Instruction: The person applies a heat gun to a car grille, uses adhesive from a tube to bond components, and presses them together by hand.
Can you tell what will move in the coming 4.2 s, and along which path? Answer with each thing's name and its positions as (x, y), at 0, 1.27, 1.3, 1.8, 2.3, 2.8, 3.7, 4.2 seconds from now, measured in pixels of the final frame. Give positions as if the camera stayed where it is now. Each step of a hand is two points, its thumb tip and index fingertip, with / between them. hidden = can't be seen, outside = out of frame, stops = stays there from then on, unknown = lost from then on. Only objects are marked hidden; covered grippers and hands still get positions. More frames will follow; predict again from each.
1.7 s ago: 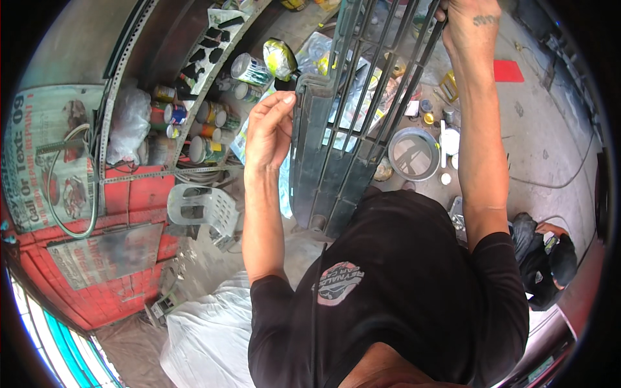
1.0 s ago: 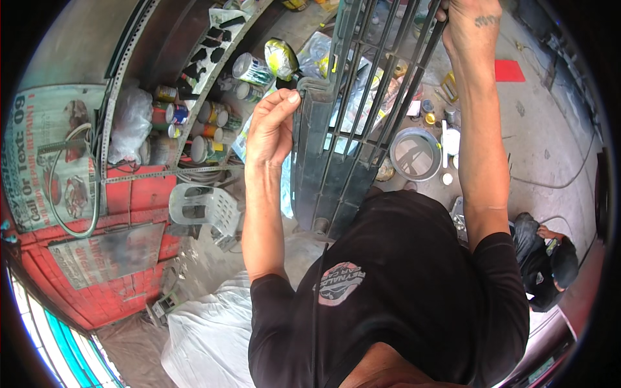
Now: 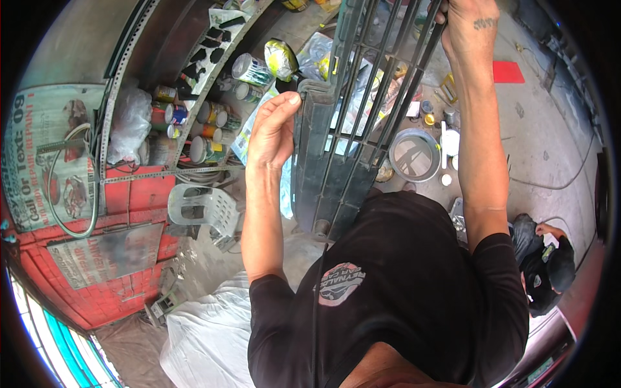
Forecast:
black plastic car grille: (364, 111) (356, 114) (355, 115) (340, 96) (307, 91) (295, 101) (292, 112) (285, 121)
left hand: (294, 100)/(301, 95) (289, 104)/(294, 98) (288, 105)/(293, 98) (278, 103)/(290, 89) (266, 113)/(277, 97) (266, 127)/(271, 111) (260, 137)/(265, 124) (256, 148)/(261, 133)

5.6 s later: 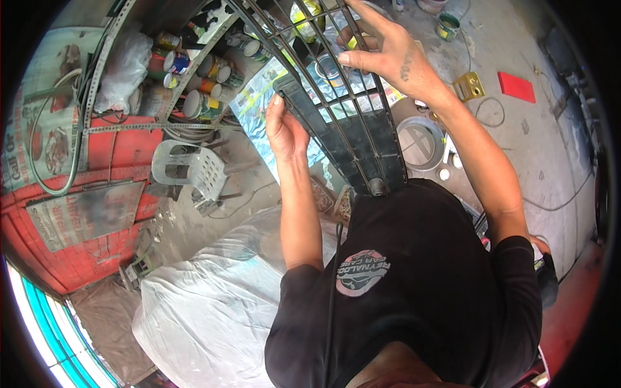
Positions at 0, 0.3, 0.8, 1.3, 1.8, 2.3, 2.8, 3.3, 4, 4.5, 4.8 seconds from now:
black plastic car grille: (324, 72) (323, 72) (323, 74) (325, 73) (283, 32) (349, 5) outside outside (459, 4) (455, 2) (453, 2)
left hand: (276, 98)/(284, 82) (274, 100)/(282, 84) (275, 101)/(283, 85) (279, 98)/(287, 85) (262, 97)/(272, 85) (281, 47)/(296, 43) (352, 8)/(370, 9) outside outside outside outside/(387, 0)
right hand: (347, 59)/outside (345, 60)/outside (343, 61)/outside (348, 60)/outside (339, 59)/outside (391, 43)/outside (459, 43)/(505, 18) (460, 42)/(512, 24) (466, 48)/(524, 35) (460, 44)/(526, 36) (459, 43)/(528, 38)

